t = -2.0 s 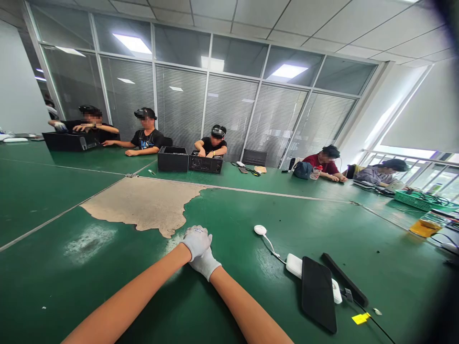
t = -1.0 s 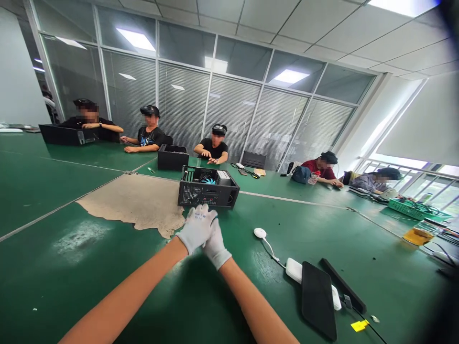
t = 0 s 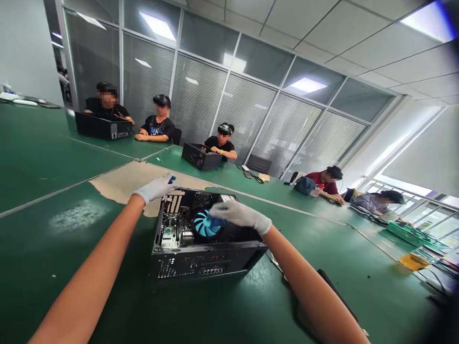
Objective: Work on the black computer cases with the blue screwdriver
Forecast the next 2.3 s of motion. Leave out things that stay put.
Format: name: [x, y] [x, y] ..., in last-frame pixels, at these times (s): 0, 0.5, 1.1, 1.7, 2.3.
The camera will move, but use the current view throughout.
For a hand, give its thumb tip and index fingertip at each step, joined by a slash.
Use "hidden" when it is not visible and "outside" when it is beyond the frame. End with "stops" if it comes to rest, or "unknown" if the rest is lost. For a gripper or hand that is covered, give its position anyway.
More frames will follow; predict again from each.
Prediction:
left hand: [179, 186]/[177, 182] [182, 191]/[178, 193] [185, 192]/[186, 190] [188, 191]/[184, 189] [189, 191]/[186, 188]
right hand: [212, 214]/[210, 219] [186, 194]/[188, 192] [189, 192]/[192, 190] [190, 190]/[194, 187] [194, 191]/[192, 189]

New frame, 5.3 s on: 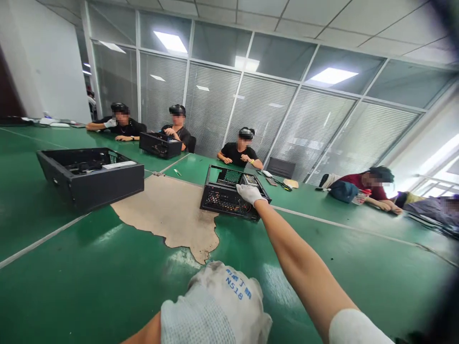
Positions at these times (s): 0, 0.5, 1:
black computer case with honeycomb vents: [233, 194] [246, 262] [249, 266]
right hand: [240, 190]/[239, 191] [258, 247]/[248, 243] unknown

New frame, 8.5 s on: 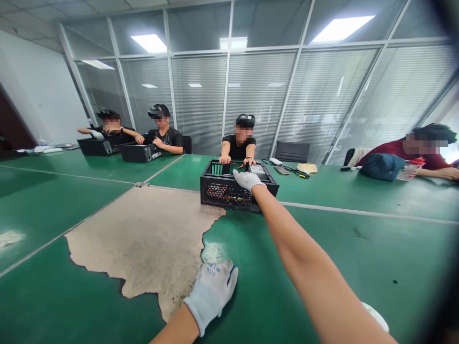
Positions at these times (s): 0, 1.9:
left hand: [218, 295]/[235, 271] [240, 173]/[234, 177]
right hand: [236, 169]/[240, 175] [247, 173]/[247, 175]

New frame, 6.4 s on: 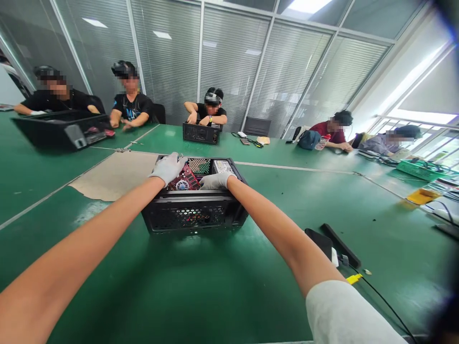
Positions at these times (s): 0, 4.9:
left hand: [185, 159]/[178, 161] [147, 148]/[153, 157]
right hand: [196, 196]/[197, 195] [206, 146]/[204, 149]

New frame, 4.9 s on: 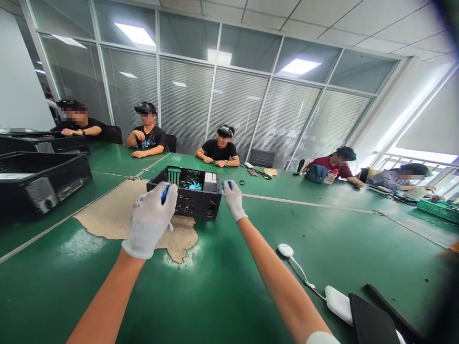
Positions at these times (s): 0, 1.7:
black computer case with blue fan: [188, 193] [194, 258]
blue screwdriver: [165, 195] [180, 226]
left hand: [173, 191]/[175, 198] [188, 232]/[181, 231]
right hand: [224, 182]/[221, 185] [200, 229]/[207, 233]

